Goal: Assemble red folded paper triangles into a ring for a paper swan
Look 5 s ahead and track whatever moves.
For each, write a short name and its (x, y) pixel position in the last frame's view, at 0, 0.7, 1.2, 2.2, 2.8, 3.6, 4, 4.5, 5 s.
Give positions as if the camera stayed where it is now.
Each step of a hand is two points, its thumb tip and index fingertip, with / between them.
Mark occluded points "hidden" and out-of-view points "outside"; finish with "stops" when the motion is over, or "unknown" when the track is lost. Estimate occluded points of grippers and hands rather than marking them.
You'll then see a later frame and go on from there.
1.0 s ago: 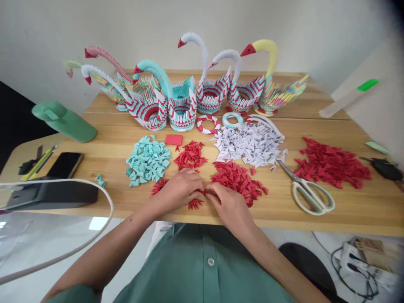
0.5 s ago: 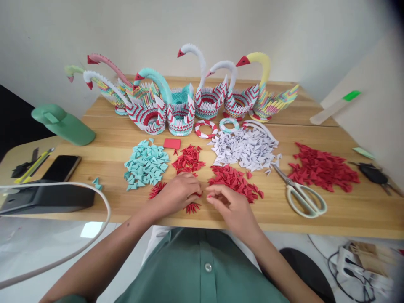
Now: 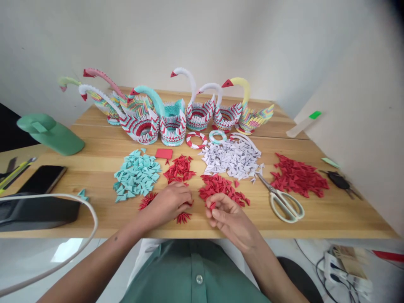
red folded paper triangle: (213, 206) (197, 201) (194, 202) (190, 203) hidden hidden hidden hidden hidden
red folded paper triangle: hidden hidden hidden hidden hidden (238, 184) (238, 190) (196, 208) (196, 204)
right hand: (211, 213)/(211, 203) (203, 205)/(195, 199) (202, 204)/(198, 208) (197, 204)/(194, 208) (196, 207)/(194, 214) (239, 184)/(237, 186) (240, 190)/(238, 188) (201, 211)/(199, 214) (201, 208)/(199, 213)

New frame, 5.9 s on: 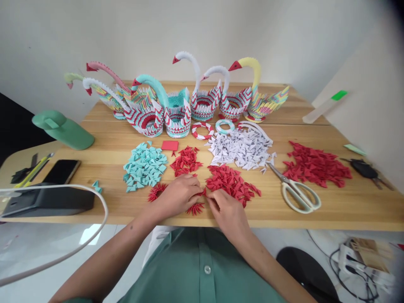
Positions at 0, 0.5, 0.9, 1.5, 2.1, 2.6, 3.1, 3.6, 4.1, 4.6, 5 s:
red folded paper triangle: hidden hidden hidden hidden hidden hidden hidden (224, 199) (213, 201) (206, 195) (204, 195)
right hand: (211, 196)/(208, 202) (211, 196)/(205, 189) (211, 198)/(204, 190) (212, 198)/(203, 192) (210, 197)/(206, 198) (209, 197)/(206, 198) (211, 197)/(206, 194) (227, 199)/(226, 200) (217, 203)/(211, 202) (211, 198)/(208, 200) (210, 198)/(209, 202)

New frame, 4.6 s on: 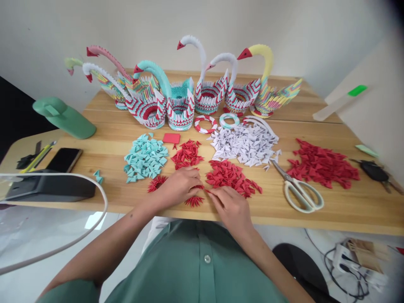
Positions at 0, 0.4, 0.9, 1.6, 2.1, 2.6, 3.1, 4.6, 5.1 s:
left hand: (201, 187)/(201, 190) (201, 187)/(202, 189) (202, 186)/(206, 187) (205, 186)/(204, 189) (205, 186)/(205, 189) (205, 186)/(205, 189) (205, 186)/(204, 190) (202, 189)/(206, 179) unknown
right hand: (211, 193)/(208, 194) (209, 192)/(208, 196) (209, 190)/(210, 197) (209, 190)/(210, 198) (209, 189)/(210, 198) (210, 190)/(210, 199) (208, 188)/(208, 196) (214, 191)/(209, 185) (215, 197)/(207, 192)

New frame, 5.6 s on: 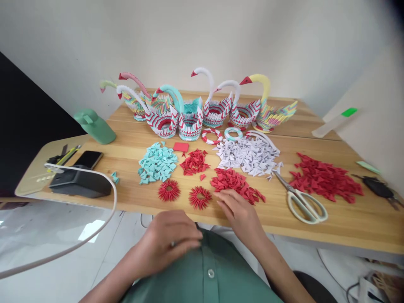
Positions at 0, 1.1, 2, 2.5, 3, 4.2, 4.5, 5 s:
red spiky paper ring: (169, 191) (169, 191) (168, 191) (182, 193) (181, 192) (184, 194) (184, 194) (183, 191)
right hand: (222, 199)/(213, 195) (213, 197)/(206, 188) (215, 196)/(208, 186) (220, 193)/(212, 183) (196, 193)/(191, 185) (199, 183)/(186, 176) (218, 183)/(211, 181) (213, 201)/(208, 196)

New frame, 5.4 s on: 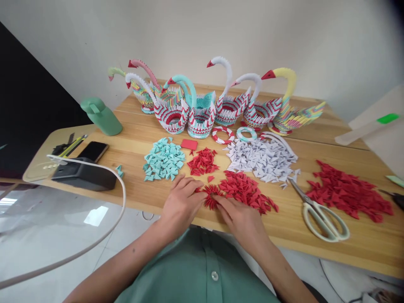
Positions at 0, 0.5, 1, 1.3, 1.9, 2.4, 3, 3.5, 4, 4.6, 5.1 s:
left hand: (203, 195)/(207, 198) (207, 193)/(207, 200) (210, 202)/(211, 208) (209, 204)/(210, 212) (194, 192)/(198, 195) (204, 190)/(208, 195) (207, 191)/(205, 197) (195, 201)/(193, 197) (192, 201)/(192, 196) (190, 200)/(193, 194) (188, 198)/(193, 194)
right hand: (222, 204)/(213, 196) (230, 202)/(220, 193) (219, 199)/(212, 191) (217, 201)/(210, 194) (225, 195)/(217, 190) (220, 207)/(217, 202) (222, 209)/(215, 204) (217, 207)/(216, 192) (208, 207)/(208, 190) (229, 203)/(222, 188) (227, 206)/(220, 197)

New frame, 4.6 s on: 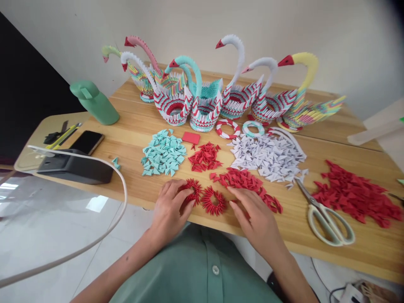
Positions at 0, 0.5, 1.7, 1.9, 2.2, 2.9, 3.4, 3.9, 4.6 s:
red spiky paper ring: (192, 193) (193, 193) (192, 196) (192, 197) (195, 201) (193, 193) stops
red spiky paper ring: (214, 201) (214, 201) (214, 200) (214, 200) (214, 201) (219, 202) (222, 205) stops
left hand: (191, 197)/(194, 192) (188, 196)/(193, 192) (199, 186)/(204, 191) (198, 186)/(205, 189) (207, 192)/(212, 191) (212, 201)/(223, 191) (221, 207)/(230, 197) (215, 204)/(231, 196) (218, 207)/(235, 196)
right hand: (232, 203)/(226, 187) (230, 206)/(222, 197) (226, 194)/(217, 186) (231, 199)/(223, 191) (230, 203)/(224, 195) (220, 211)/(218, 199) (226, 209)/(222, 195) (244, 220)/(237, 213) (237, 213)/(227, 202)

